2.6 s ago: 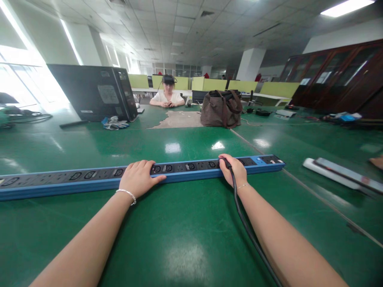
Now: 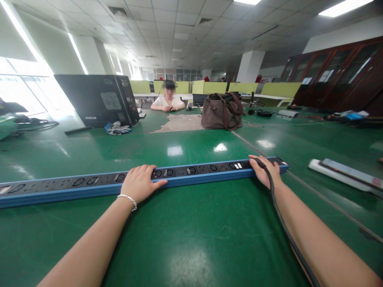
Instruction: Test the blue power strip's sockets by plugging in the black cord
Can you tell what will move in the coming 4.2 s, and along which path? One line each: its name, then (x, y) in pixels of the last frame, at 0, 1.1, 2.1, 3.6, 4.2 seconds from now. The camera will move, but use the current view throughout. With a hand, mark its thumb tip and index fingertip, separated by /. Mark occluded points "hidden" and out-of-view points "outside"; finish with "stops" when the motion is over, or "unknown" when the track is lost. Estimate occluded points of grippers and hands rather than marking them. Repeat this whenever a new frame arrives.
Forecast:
black power cord with plug: (279, 214) (278, 210) (276, 210) hidden (293, 213)

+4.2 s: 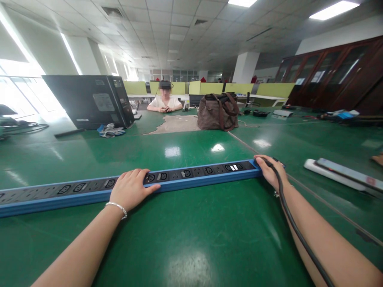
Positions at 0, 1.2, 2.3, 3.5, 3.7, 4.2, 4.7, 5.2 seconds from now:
black power cord with plug: (289, 214) (284, 205) (285, 208) (298, 210) (300, 210) (286, 213) (281, 214) (281, 213)

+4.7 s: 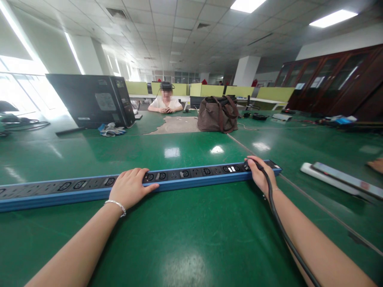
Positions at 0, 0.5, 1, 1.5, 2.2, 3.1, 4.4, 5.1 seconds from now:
black power cord with plug: (276, 216) (277, 215) (276, 216) (271, 217) (272, 215) (271, 215) hidden (248, 216)

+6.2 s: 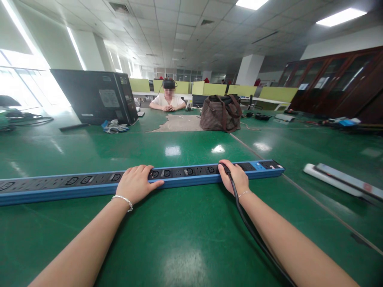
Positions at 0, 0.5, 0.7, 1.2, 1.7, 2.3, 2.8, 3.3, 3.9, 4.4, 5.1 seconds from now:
black power cord with plug: (243, 217) (243, 219) (241, 220) (241, 218) (242, 217) (257, 217) (241, 219) (196, 222) (197, 221) (193, 218) (187, 214)
right hand: (220, 166)/(218, 163) (220, 166)/(218, 163) (219, 167)/(218, 163) (219, 166)/(219, 163) (221, 165)/(219, 164) (234, 158)/(227, 158) (213, 162)/(209, 160) (177, 165)/(178, 163) (179, 165)/(180, 164) (179, 165)/(180, 163) (176, 169)/(175, 164)

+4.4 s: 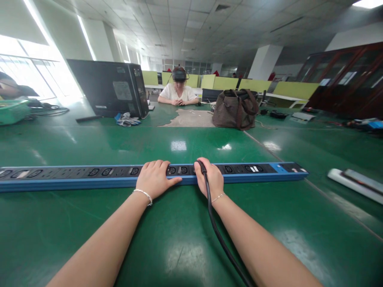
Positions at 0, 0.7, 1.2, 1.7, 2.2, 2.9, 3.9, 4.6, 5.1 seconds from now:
black power cord with plug: (211, 217) (205, 213) (209, 220) (211, 220) (205, 214) (205, 216) (205, 211) (205, 213) (204, 215)
right hand: (197, 163)/(196, 160) (193, 166)/(192, 161) (196, 169)/(195, 164) stops

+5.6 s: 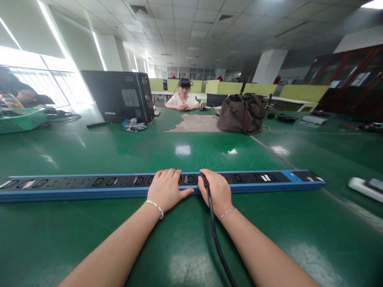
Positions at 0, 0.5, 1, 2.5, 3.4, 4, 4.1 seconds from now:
black power cord with plug: (213, 224) (213, 226) (213, 228) (294, 228) (273, 228) (274, 222) (274, 222)
right hand: (200, 178)/(199, 171) (201, 176)/(199, 172) (202, 176)/(200, 171) (268, 169)/(261, 168) (250, 175)/(246, 171) stops

